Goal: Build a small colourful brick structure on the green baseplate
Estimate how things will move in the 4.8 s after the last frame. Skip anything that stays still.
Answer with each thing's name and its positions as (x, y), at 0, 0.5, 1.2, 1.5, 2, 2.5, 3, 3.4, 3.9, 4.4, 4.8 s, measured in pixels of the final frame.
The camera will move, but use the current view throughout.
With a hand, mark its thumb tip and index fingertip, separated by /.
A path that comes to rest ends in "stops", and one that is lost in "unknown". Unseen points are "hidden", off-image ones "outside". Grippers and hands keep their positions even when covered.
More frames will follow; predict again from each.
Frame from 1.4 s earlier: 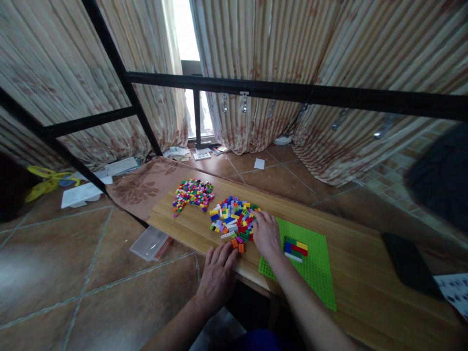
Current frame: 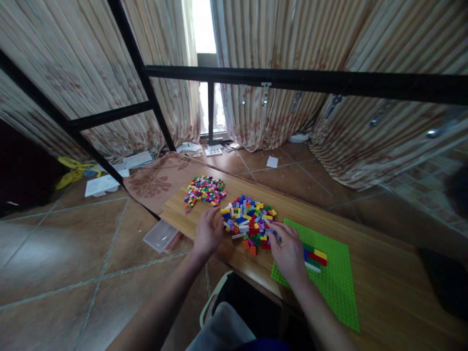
yellow rectangular brick: (225, 211) (228, 205) (332, 278) (327, 268) (325, 268) (326, 270) (324, 279) (268, 258) (267, 255) stops
small orange brick: (253, 251) (253, 251) (253, 251) (253, 251) (253, 251) (253, 251) (253, 251) (253, 251) (253, 250) (312, 267) (325, 266)
left hand: (222, 220)/(223, 210) (226, 209)/(227, 207) (317, 284)/(315, 277) (303, 271)/(310, 259) (304, 273)/(314, 263) (302, 274)/(313, 262) (284, 281)/(294, 270) (251, 269)/(256, 257) (242, 261)/(246, 248) (252, 264)/(256, 252) (296, 275)/(306, 263)
right hand: (269, 232)/(265, 226) (288, 275)/(279, 265) (335, 288)/(331, 273) (331, 275)/(326, 260) (330, 276)/(323, 262) (322, 276)/(327, 261) (319, 283)/(323, 269) (268, 263)/(267, 250) (256, 256)/(254, 244) (312, 271)/(310, 263) (326, 271)/(322, 260)

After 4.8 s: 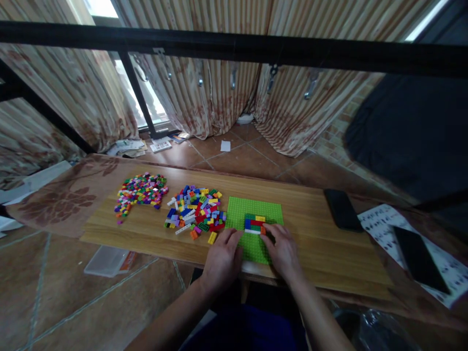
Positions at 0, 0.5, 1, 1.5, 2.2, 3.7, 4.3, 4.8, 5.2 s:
left hand: (238, 248)/(245, 234) (259, 248)/(263, 230) (263, 247)/(264, 230) (261, 243)/(266, 232) (260, 241)/(265, 232) (242, 225)/(239, 214) (217, 250)/(218, 233) (200, 265)/(204, 247) (205, 265)/(209, 249)
right hand: (263, 234)/(261, 225) (277, 232)/(272, 227) (274, 233)/(268, 229) (270, 243)/(264, 230) (268, 244)/(261, 232) (241, 208)/(250, 195) (241, 207)/(249, 195) (296, 251)/(299, 235) (297, 268)/(304, 250)

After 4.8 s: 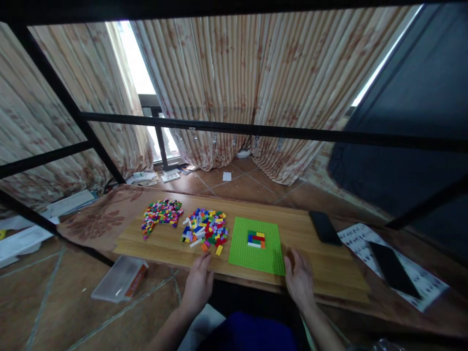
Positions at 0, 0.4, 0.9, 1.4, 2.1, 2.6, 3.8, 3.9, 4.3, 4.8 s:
yellow rectangular brick: (219, 250) (219, 250) (219, 250) (219, 250) (219, 250) (219, 250) (218, 249) (218, 248) (244, 257) (256, 258)
left hand: (211, 271)/(214, 257) (215, 271)/(218, 258) (216, 269)/(218, 258) (218, 270)/(218, 258) (246, 269)/(246, 251) (245, 274)/(246, 252) (216, 252)/(219, 245) (217, 252)/(220, 244) (240, 260)/(244, 250) (251, 260)/(256, 250)
right hand: (287, 258)/(289, 247) (290, 275)/(296, 261) (290, 274)/(295, 260) (291, 274)/(296, 261) (261, 260)/(269, 246) (260, 261)/(269, 247) (264, 260)/(269, 246) (264, 260)/(268, 246) (262, 264)/(260, 251) (260, 263)/(256, 257)

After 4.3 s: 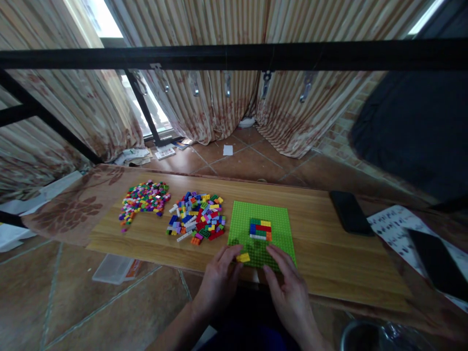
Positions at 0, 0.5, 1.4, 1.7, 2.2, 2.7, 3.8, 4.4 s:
yellow rectangular brick: (244, 257) (260, 258) (264, 249) (260, 254) (265, 257) (266, 253) (256, 220) (254, 221)
left hand: (238, 263)/(244, 250) (254, 262)/(261, 249) (241, 242)/(248, 233) (241, 244)/(248, 233) (244, 245)/(251, 239) (245, 245)/(253, 238) (244, 243)/(251, 234) (246, 226)/(254, 221)
right hand: (269, 268)/(266, 250) (266, 266)/(260, 256) (269, 255)/(266, 248) (264, 260)/(261, 252) (269, 262)/(266, 254) (272, 260)/(268, 252) (261, 223)/(258, 220) (260, 220)/(250, 218)

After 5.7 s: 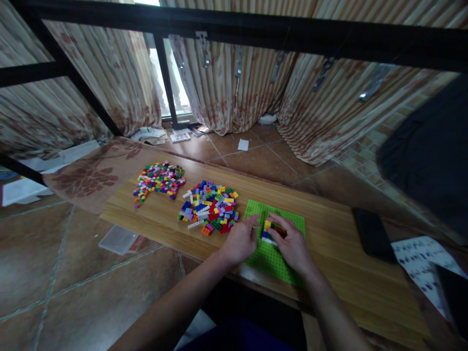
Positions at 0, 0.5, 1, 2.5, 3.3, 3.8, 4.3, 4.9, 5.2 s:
long white brick: (196, 224) (196, 224) (196, 224) (196, 224) (202, 236) (262, 281) (282, 225) (276, 224) (277, 224)
left hand: (256, 230)/(263, 222) (259, 240)/(272, 229) (255, 240)/(270, 226) (233, 261)/(242, 244) (199, 242)/(198, 245) (259, 271)/(253, 286) (264, 216)/(269, 215) (269, 219)/(274, 215) (269, 220)/(275, 216)
right hand: (270, 229)/(268, 214) (269, 228)/(267, 211) (279, 229)/(282, 209) (265, 252)/(263, 237) (232, 263)/(223, 251) (269, 290)/(262, 278) (288, 227)/(282, 225) (282, 226)/(277, 225) (288, 221)/(280, 223)

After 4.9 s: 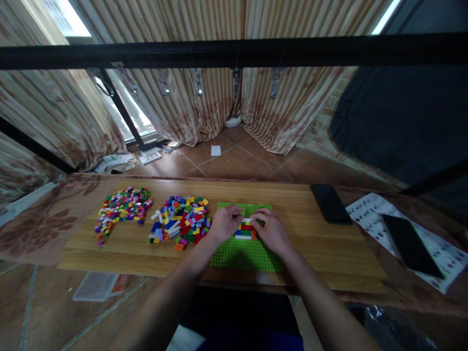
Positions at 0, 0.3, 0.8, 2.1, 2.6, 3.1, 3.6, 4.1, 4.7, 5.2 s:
long red brick: (203, 239) (203, 239) (203, 239) (203, 239) (203, 239) (203, 239) (204, 237) (205, 248) (252, 252) (247, 225)
left hand: (241, 218)/(244, 212) (241, 218)/(246, 213) (241, 218)/(246, 215) (214, 248)/(219, 240) (165, 261)/(169, 251) (180, 244)/(184, 233) (198, 246)/(201, 243) (200, 254)/(203, 256) (237, 259)/(242, 262) (234, 219)/(239, 214)
right hand: (252, 221)/(248, 221) (255, 215)/(251, 219) (253, 219)/(251, 222) (260, 215)/(254, 220) (252, 240)/(247, 234) (215, 301)/(205, 298) (214, 301)/(206, 301) (225, 292)/(215, 286) (258, 264)/(251, 259) (254, 226)/(249, 225)

